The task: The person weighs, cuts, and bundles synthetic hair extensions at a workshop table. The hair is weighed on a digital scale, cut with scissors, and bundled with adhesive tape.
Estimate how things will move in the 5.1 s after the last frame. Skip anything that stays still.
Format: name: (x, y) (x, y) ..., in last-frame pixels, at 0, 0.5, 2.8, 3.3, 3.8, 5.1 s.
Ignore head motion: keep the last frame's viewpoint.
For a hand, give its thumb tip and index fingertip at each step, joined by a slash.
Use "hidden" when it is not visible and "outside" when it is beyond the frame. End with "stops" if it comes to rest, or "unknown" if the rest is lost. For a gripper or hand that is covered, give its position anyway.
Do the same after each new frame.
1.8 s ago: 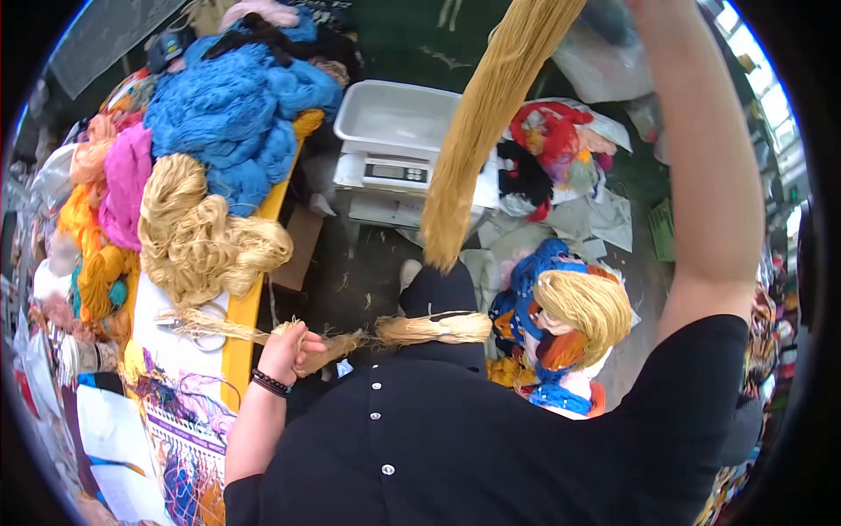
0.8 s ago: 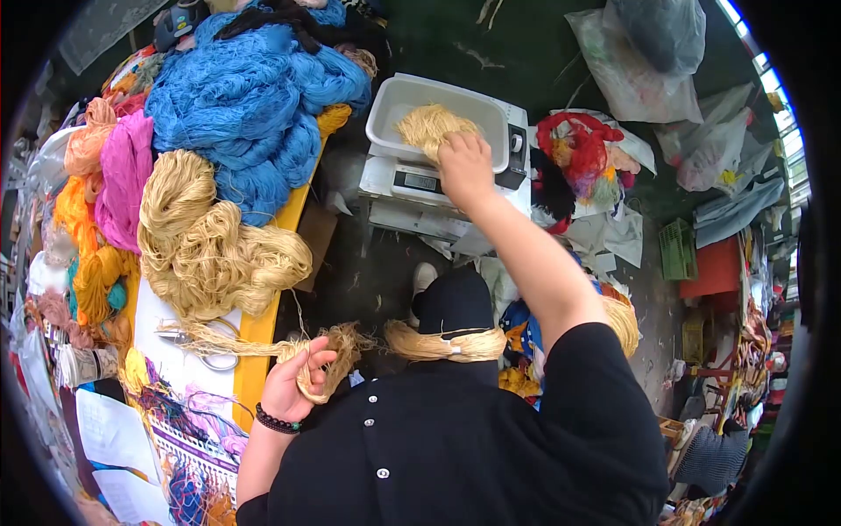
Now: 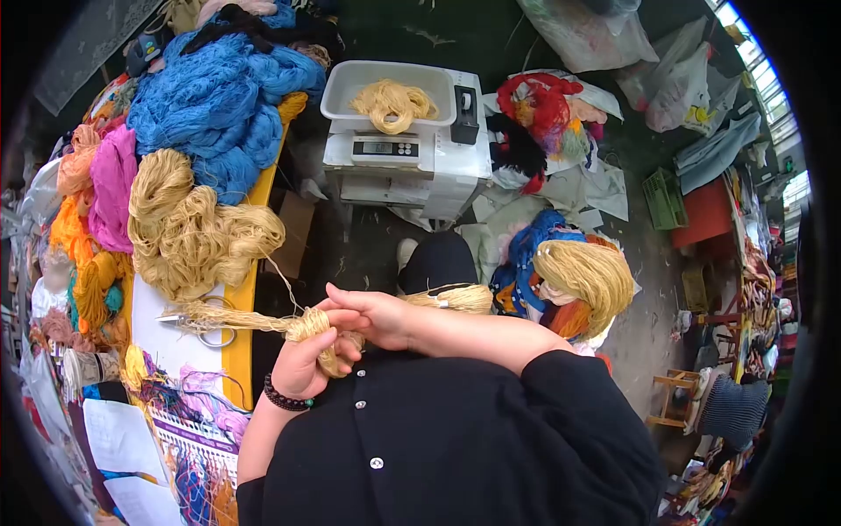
blonde synthetic hair hank: (309, 325) (160, 388) hidden (74, 251) (234, 310) (294, 295)
left hand: (332, 329)/(351, 312) (85, 374)/(95, 329) unknown
right hand: (333, 279)/(310, 314) (315, 294)/(310, 302) unknown

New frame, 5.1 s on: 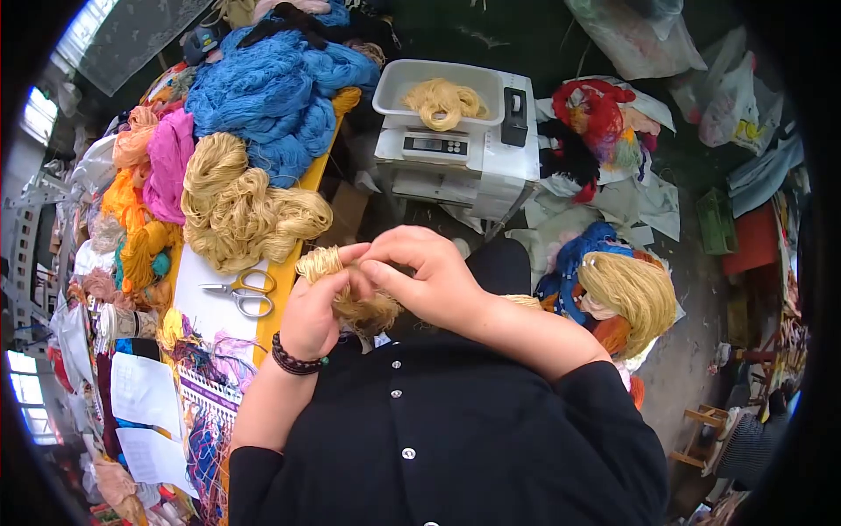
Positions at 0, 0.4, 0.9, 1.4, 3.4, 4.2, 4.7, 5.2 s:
blonde synthetic hair hank: (323, 267) (333, 282) (335, 285) (332, 291) hidden (328, 314) (328, 310) (337, 314)
thin lock of blonde strands: hidden hidden hidden hidden hidden (784, 168) (775, 201) (603, 34)
left hand: (344, 275)/(364, 245) (370, 296)/(372, 251) (356, 299)/(370, 263) (360, 290)/(375, 268) unknown
right hand: (372, 273)/(367, 267) (358, 289)/(353, 287) (368, 284)/(362, 287) (366, 293)/(362, 297) unknown

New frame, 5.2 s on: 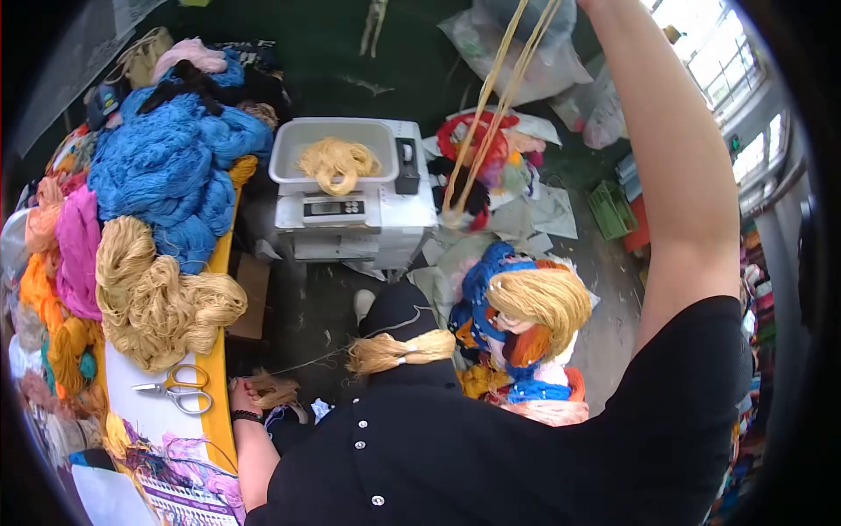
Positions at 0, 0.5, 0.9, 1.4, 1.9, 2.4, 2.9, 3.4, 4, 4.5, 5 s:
blonde synthetic hair bundle: (338, 162) (338, 162) (338, 162) (338, 162) (338, 162) (338, 162) (338, 162) (338, 162) (338, 162) (323, 159) (405, 183)
blonde synthetic hair hank: (269, 391) (265, 382) (265, 374) (271, 350) (295, 374) (275, 375) (244, 384) (266, 378) (253, 369) (244, 384) (243, 415)
thin lock of blonde strands: (502, 85) (337, 51) (330, 157) hidden hidden hidden hidden hidden hidden hidden hidden
white adhesive tape label: hidden hidden hidden hidden hidden hidden hidden hidden (393, 192) (387, 172) outside
left hand: (237, 375)/(242, 380) (247, 377)/(252, 381) (263, 370)/(268, 375) (268, 338)/(291, 325) (306, 376)/(306, 347) (265, 355)/(295, 334) (193, 376)/(205, 369) (227, 380)/(245, 379) (218, 380)/(231, 375) (219, 386)/(231, 380) (226, 400)/(245, 393)
right hand: outside outside (333, 183)/(330, 180) (305, 347)/(299, 346) (315, 307)/(316, 314) (312, 431)/(325, 428) (431, 335)/(433, 333) (389, 202)/(388, 196) (394, 198)/(396, 191) (327, 165)/(321, 131) (403, 237)/(370, 54)

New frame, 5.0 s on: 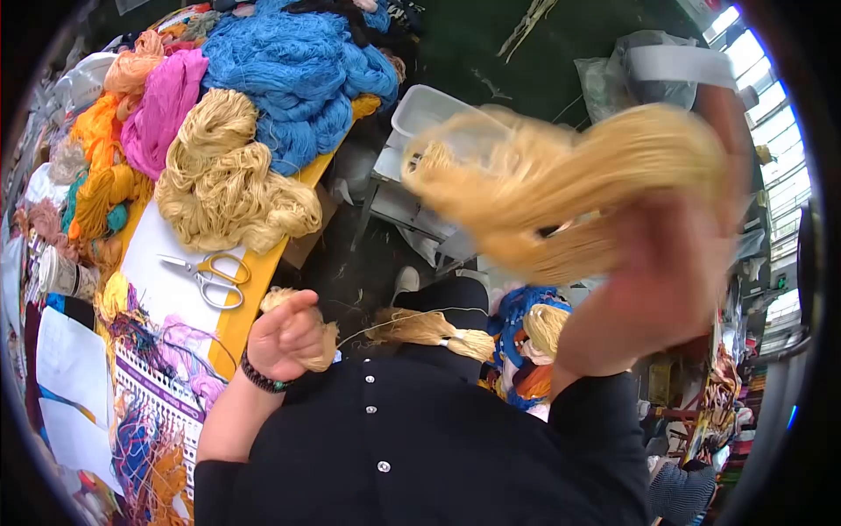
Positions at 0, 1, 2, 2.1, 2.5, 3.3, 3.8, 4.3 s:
blonde synthetic hair bundle: (552, 178) (390, 297) (403, 303) (385, 337) (375, 320) (371, 354) (365, 332) (376, 355)
blonde synthetic hair hank: (297, 322) (287, 316) (329, 320) (341, 326) (329, 326) (345, 331) (322, 360) (360, 327)
white adhesive tape label: (678, 66) (388, 248) (343, 286) (372, 273) (424, 310) (399, 371) (397, 344) (405, 344)
left hand: (285, 300)/(313, 300) (308, 299)/(326, 291) (369, 321)/(385, 319) (378, 335)/(384, 338) (386, 334)/(384, 342) (386, 334)/(376, 369) (376, 344)/(381, 341) (395, 340)/(397, 356)
right hand: (666, 191)/(661, 95) (397, 307)/(403, 245) (406, 360)/(360, 294) (417, 357)/(385, 280) (439, 326)/(429, 304) (409, 366)/(406, 352) (394, 355)/(391, 325) (412, 344)/(411, 335)

